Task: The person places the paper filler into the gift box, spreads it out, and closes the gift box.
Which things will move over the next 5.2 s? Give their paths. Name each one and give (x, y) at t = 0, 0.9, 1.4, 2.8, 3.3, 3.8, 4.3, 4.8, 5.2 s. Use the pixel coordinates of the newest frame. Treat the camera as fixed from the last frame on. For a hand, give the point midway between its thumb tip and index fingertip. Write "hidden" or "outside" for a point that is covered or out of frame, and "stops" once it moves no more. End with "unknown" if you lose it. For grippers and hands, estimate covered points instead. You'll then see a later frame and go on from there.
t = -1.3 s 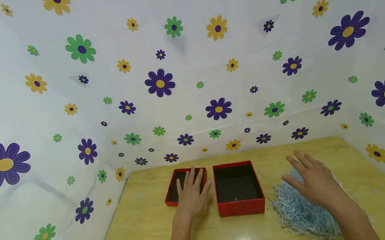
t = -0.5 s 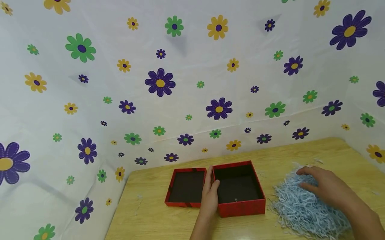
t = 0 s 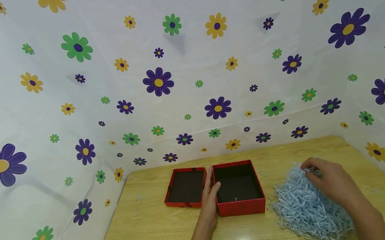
light blue shredded paper filler: (309, 203) (311, 196) (300, 186) (244, 171) (242, 181) (235, 186) (283, 197) stops
right hand: (300, 171) (301, 147) (281, 134) (229, 131) (230, 154) (224, 166) (243, 166) (282, 163) (286, 172)

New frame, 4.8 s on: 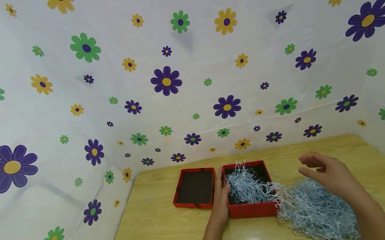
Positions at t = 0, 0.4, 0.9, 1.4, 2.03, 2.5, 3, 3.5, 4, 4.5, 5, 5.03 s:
light blue shredded paper filler: (298, 200) (298, 200) (307, 203) (310, 195) (305, 188) (300, 186) (284, 182) (260, 181) (255, 188) (280, 191) (287, 193) (287, 193)
right hand: (295, 163) (300, 173) (307, 177) (312, 160) (313, 147) (299, 132) (268, 118) (245, 133) (246, 164) (240, 185) (245, 179) (247, 178)

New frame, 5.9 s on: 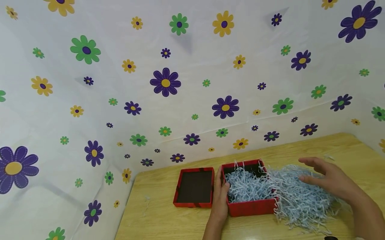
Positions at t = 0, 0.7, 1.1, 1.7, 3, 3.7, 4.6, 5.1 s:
light blue shredded paper filler: (285, 191) (287, 191) (289, 189) (287, 186) (268, 182) (250, 181) (253, 186) (256, 187)
right hand: (296, 166) (302, 168) (308, 158) (301, 151) (267, 151) (243, 152) (240, 159) (237, 164)

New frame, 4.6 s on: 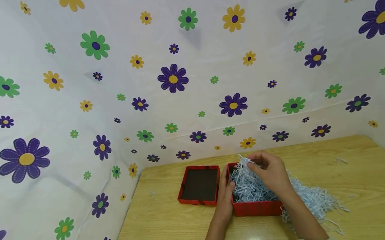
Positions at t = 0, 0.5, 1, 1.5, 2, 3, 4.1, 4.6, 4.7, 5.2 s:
light blue shredded paper filler: (260, 187) (263, 188) (265, 188) (269, 190) (269, 190) (279, 192) (279, 187) (273, 178) (272, 177) (263, 174)
right hand: (247, 159) (244, 163) (244, 163) (238, 176) (242, 169) (285, 177) (299, 165) (290, 151) (286, 151) (275, 146)

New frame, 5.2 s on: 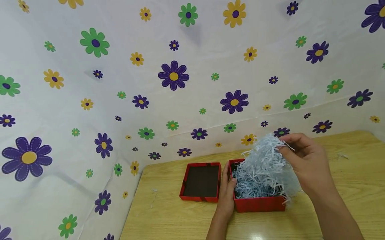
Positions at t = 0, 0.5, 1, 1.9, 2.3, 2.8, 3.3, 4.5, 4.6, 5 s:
light blue shredded paper filler: (265, 171) (256, 177) (256, 181) (259, 180) (259, 181) (259, 179) (260, 180) (262, 180) stops
right hand: (276, 143) (254, 155) (242, 168) (260, 155) (248, 169) (237, 179) (239, 181) (278, 169) stops

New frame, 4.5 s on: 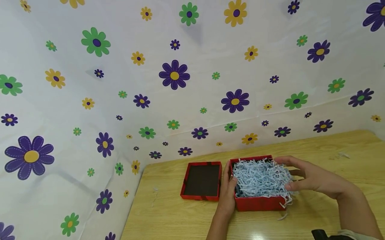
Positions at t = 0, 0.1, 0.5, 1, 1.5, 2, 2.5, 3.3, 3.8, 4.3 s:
light blue shredded paper filler: (262, 179) (262, 179) (264, 179) (258, 177) (255, 179) stops
right hand: (279, 168) (278, 170) (280, 169) (263, 159) (247, 163) (255, 164) (271, 161) (241, 181) (246, 181) (253, 165)

